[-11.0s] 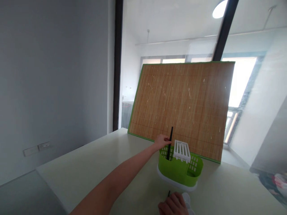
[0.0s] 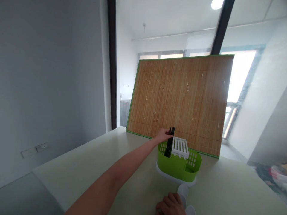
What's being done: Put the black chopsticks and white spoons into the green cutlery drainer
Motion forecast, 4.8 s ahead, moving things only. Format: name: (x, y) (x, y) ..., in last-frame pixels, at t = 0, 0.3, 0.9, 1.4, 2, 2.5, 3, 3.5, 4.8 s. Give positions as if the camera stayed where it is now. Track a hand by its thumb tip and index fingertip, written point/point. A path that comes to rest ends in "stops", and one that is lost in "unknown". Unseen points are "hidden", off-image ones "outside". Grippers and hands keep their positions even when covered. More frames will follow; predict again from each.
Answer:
pair of black chopsticks: (168, 142) (167, 142) (158, 142) stops
white spoon: (183, 193) (183, 193) (183, 193) (178, 198) (171, 204) (169, 188) (161, 179) (160, 139) (162, 146)
left hand: (172, 137)/(172, 135) (171, 139)/(171, 137) (162, 139)/(161, 134) (182, 202)/(178, 200) (173, 188)/(172, 192) (166, 175)/(169, 175) (158, 164)/(160, 162) (159, 130)/(157, 131) (160, 156)/(162, 155)
right hand: (155, 207)/(159, 208) (155, 207)/(159, 209) (165, 199)/(162, 201) unknown

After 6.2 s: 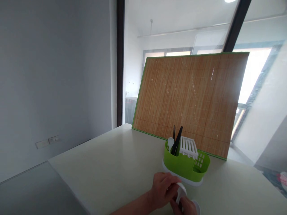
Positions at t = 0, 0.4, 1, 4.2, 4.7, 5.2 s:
white spoon: (180, 194) (175, 178) (172, 142) (220, 150) stops
white spoon: (197, 208) (197, 208) hidden (169, 139) (169, 144) (220, 150)
left hand: (176, 185)/(180, 183) (171, 164)/(172, 162) (170, 135)/(168, 135) (165, 133)/(164, 134) (167, 143)/(166, 141) (168, 177)/(167, 178)

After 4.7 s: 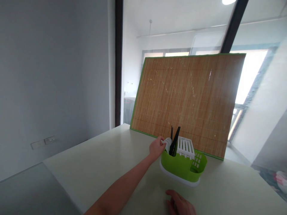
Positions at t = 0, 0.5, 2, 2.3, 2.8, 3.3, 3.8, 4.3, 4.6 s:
green cutlery drainer: (183, 164) (183, 164) (201, 166) (228, 171) (237, 173) stops
white spoon: (166, 145) (217, 151) stops
left hand: (165, 143)/(164, 142) (166, 177)/(164, 178) (166, 185)/(163, 187) (166, 184)/(164, 186) (166, 184)/(163, 186) (166, 183)/(163, 185) (166, 184)/(163, 185) (169, 180)/(164, 182) (201, 180)/(200, 178)

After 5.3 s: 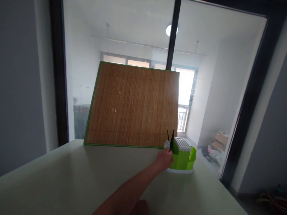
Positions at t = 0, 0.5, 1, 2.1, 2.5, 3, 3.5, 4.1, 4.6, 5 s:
green cutlery drainer: (182, 158) (156, 169) (145, 167) stops
pair of black chopsticks: (172, 141) (172, 141) (172, 141) (172, 141) (172, 141) (172, 141) (172, 141) (172, 141) (137, 148) (133, 148)
pair of black chopsticks: (171, 142) (171, 142) (171, 142) (171, 142) (171, 142) (171, 142) (171, 142) (171, 142) (135, 148) (133, 148)
pair of black chopsticks: (168, 137) (168, 137) (168, 137) (168, 137) (168, 137) (168, 137) (168, 137) (168, 137) (133, 147) (132, 148)
white spoon: (167, 145) (167, 145) (167, 145) (134, 143) (114, 141) hidden hidden hidden outside outside
white spoon: (166, 146) (166, 146) (166, 146) (133, 143) (113, 142) hidden hidden hidden outside outside
white spoon: (166, 146) (166, 146) (166, 146) (132, 144) (112, 143) hidden hidden hidden outside outside
left hand: (173, 160)/(172, 156) (143, 167)/(142, 164) (129, 169)/(131, 163) (134, 154)/(133, 150) (116, 128)/(113, 128) unknown

